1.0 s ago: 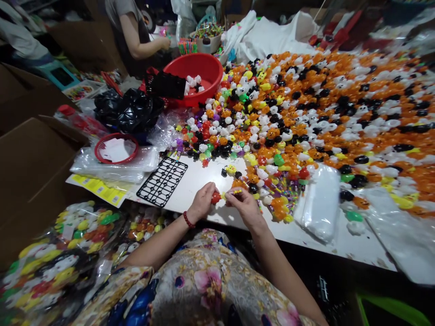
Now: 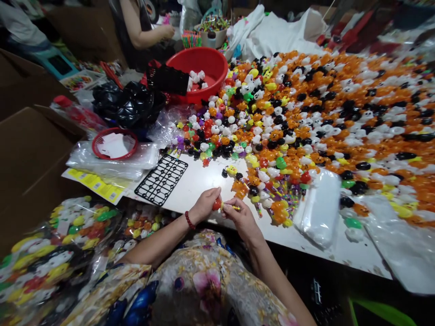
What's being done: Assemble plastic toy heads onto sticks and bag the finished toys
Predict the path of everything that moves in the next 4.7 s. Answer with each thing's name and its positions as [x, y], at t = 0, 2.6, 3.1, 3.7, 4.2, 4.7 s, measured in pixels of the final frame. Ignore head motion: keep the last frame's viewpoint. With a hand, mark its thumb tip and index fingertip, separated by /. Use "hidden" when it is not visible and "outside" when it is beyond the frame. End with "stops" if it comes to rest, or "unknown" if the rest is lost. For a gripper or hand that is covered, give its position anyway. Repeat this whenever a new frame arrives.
red toy head: [217, 205] hidden [164, 200] [193, 205] [198, 207] [206, 196]
stick with yellow end piece: [225, 206] hidden [184, 202] [201, 209] [204, 212] [212, 197]

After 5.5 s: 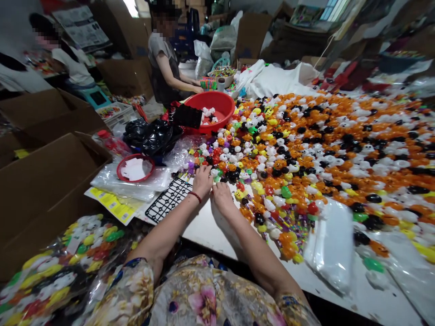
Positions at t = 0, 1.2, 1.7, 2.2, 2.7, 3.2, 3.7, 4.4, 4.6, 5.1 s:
orange toy head: hidden hidden hidden hidden hidden [204, 205] [207, 207] [216, 217] [217, 217] [220, 223]
stick with black end piece: hidden hidden hidden hidden hidden [219, 183] [219, 192] [226, 217] [226, 218] [224, 224]
left hand: [211, 175]/[214, 169] [225, 203]/[223, 209] [228, 210]/[223, 218] [224, 173]/[228, 166] [230, 178]/[231, 171] [205, 195]/[202, 202] [208, 198]/[207, 204] [220, 206]/[216, 215] [220, 207]/[216, 217] [223, 211]/[217, 223]
right hand: [215, 190]/[210, 190] [229, 217]/[224, 208] [226, 220]/[227, 224] [257, 194]/[255, 190] [244, 177]/[239, 176] [224, 179]/[220, 179] [223, 187]/[221, 190] [222, 220]/[222, 211] [227, 224]/[220, 214] [223, 226]/[222, 229]

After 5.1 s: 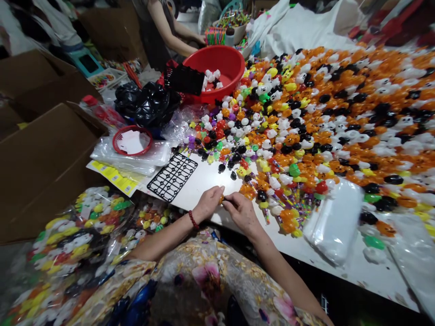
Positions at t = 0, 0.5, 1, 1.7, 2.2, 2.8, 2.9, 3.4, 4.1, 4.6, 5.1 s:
stick with black end piece: [222, 168] [222, 168] [227, 180] [237, 183] [238, 190] [239, 187] [237, 190] [237, 201] hidden hidden hidden
orange toy head: hidden hidden hidden [222, 165] [226, 173] [226, 186] [226, 188] [229, 197] hidden hidden hidden
stick with black end piece: hidden hidden hidden hidden hidden [232, 176] [232, 176] [232, 176] [232, 178] [242, 185] [246, 190]
left hand: [225, 187]/[218, 198] [224, 173]/[221, 171] [225, 176]/[226, 179] [221, 156]/[223, 158] [227, 167]/[225, 165] [229, 184]/[226, 184] [230, 186]/[228, 187] [234, 187]/[229, 197] [226, 181]/[227, 183] [233, 153]/[236, 150] [231, 158]/[228, 157]
right hand: [224, 201]/[223, 204] [273, 178]/[276, 165] [230, 185]/[221, 173] [236, 188]/[233, 177] [238, 195]/[234, 185] [241, 192]/[236, 183] [240, 194]/[235, 186] [238, 201]/[237, 201] [274, 185]/[277, 173] [238, 189]/[237, 180] [242, 194]/[241, 184]

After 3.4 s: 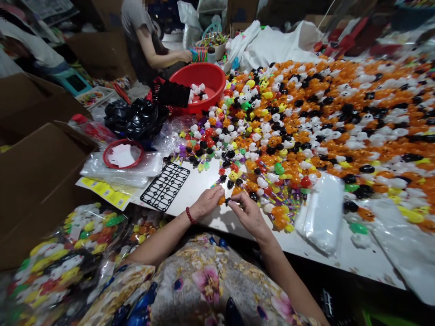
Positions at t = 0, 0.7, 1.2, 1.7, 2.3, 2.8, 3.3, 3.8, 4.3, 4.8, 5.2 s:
stick with black end piece: [222, 178] [223, 181] [233, 187] [236, 191] [232, 196] [230, 202] hidden hidden hidden hidden hidden
white toy head: hidden hidden hidden [217, 162] [223, 192] [226, 197] hidden hidden hidden hidden hidden
stick with yellow end piece: [200, 168] [200, 168] [200, 168] [200, 168] [200, 168] [200, 168] [218, 176] [232, 183] [243, 191] [240, 189] [233, 199]
black toy head: hidden hidden hidden hidden hidden hidden hidden hidden [231, 152] [219, 181] [223, 194]
left hand: [225, 189]/[221, 199] [219, 185]/[220, 187] [222, 158]/[225, 154] [221, 163]/[219, 162] [229, 182]/[223, 188] [227, 191]/[224, 198] [204, 171]/[206, 166] [224, 167]/[229, 166] [231, 156]/[232, 152] [224, 173]/[225, 179] [228, 185]/[224, 194]
right hand: [230, 202]/[229, 202] [261, 183]/[262, 172] [229, 190]/[228, 182] [234, 195]/[232, 185] [232, 200]/[227, 189] [228, 205]/[226, 206] [261, 181]/[261, 169] [232, 189]/[227, 173] [239, 198]/[238, 184] [238, 195]/[234, 183] [235, 202]/[227, 192]

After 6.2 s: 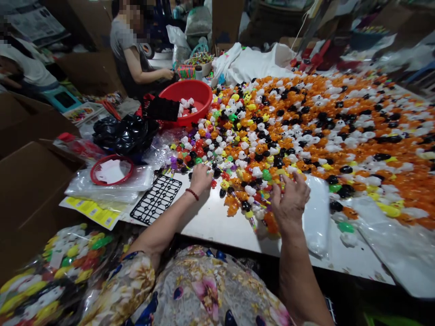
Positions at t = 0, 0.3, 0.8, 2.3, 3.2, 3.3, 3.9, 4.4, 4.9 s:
stick with red end piece: [213, 184] [213, 184] [213, 184] [223, 207] [224, 212] [223, 214] [220, 221] hidden hidden
black toy head: hidden hidden hidden hidden [213, 213] [213, 215] [217, 222] hidden hidden
left hand: [212, 172]/[212, 172] [212, 169]/[213, 173] [228, 216]/[228, 221] [216, 172]/[219, 167] [216, 203]/[217, 211] [217, 204]/[218, 213] [219, 208]/[218, 220] [212, 176]/[213, 172] [224, 185]/[220, 190]
right hand: [274, 183]/[278, 176] [240, 203]/[237, 196] [232, 221]/[222, 208] [220, 209]/[218, 198] [229, 215]/[222, 209] [228, 216]/[221, 212] [221, 224]/[218, 227] [266, 184]/[267, 171] [228, 197]/[218, 180]

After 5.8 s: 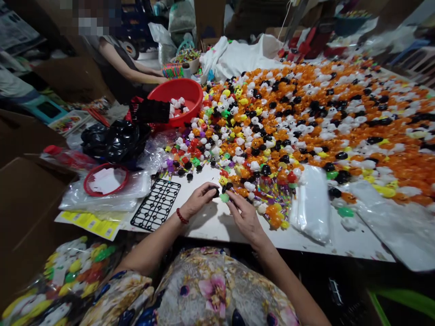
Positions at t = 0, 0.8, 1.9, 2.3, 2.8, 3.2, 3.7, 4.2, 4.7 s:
stick with green end piece: [224, 197] [223, 214] hidden hidden hidden hidden hidden hidden hidden
black toy head: [215, 192] [218, 212] hidden hidden hidden hidden hidden hidden hidden
stick with black end piece: hidden hidden hidden [227, 198] [228, 196] [228, 208] [235, 200] hidden hidden
white toy head: hidden hidden hidden hidden [215, 191] [221, 199] [227, 199] hidden hidden
left hand: [218, 191]/[218, 189] [221, 197]/[219, 210] [216, 178]/[217, 183] [221, 153]/[221, 147] [218, 185]/[215, 189] [222, 193]/[222, 202] [224, 187]/[228, 197] [229, 164]/[228, 162] [196, 176]/[197, 180]
right hand: [228, 202]/[221, 192] [225, 215]/[225, 219] [222, 194]/[215, 182] [226, 207]/[222, 193] [230, 202]/[225, 190] [231, 211]/[224, 205] [239, 205]/[235, 203] [256, 185]/[255, 175] [216, 171]/[213, 169]

